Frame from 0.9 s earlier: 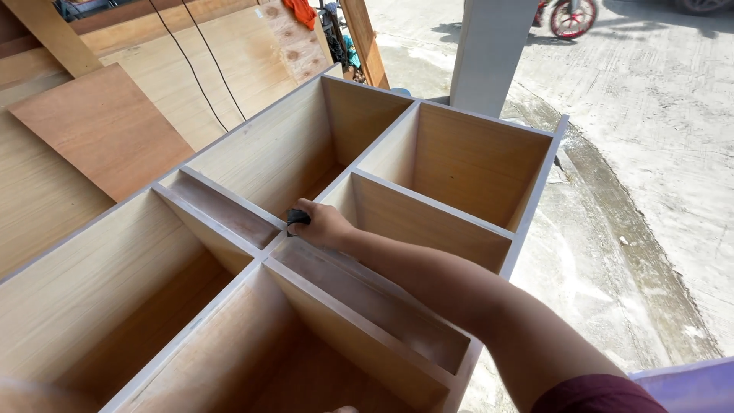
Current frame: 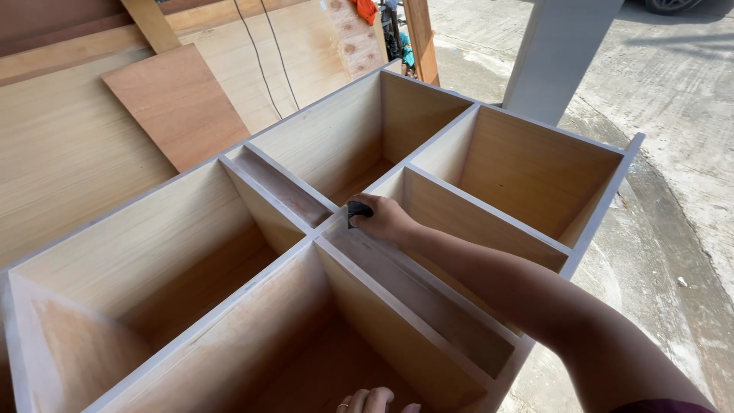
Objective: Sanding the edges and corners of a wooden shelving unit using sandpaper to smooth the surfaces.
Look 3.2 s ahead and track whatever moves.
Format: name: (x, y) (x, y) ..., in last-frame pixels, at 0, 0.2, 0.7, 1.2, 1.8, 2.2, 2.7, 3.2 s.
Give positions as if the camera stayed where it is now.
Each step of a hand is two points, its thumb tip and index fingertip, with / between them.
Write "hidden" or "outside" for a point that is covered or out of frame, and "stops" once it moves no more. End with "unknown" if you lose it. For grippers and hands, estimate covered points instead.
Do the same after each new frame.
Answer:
right hand: (355, 218)/(347, 203) (353, 214)/(343, 203) (351, 215)/(343, 201) (350, 214)/(345, 200) (344, 208)/(341, 203) stops

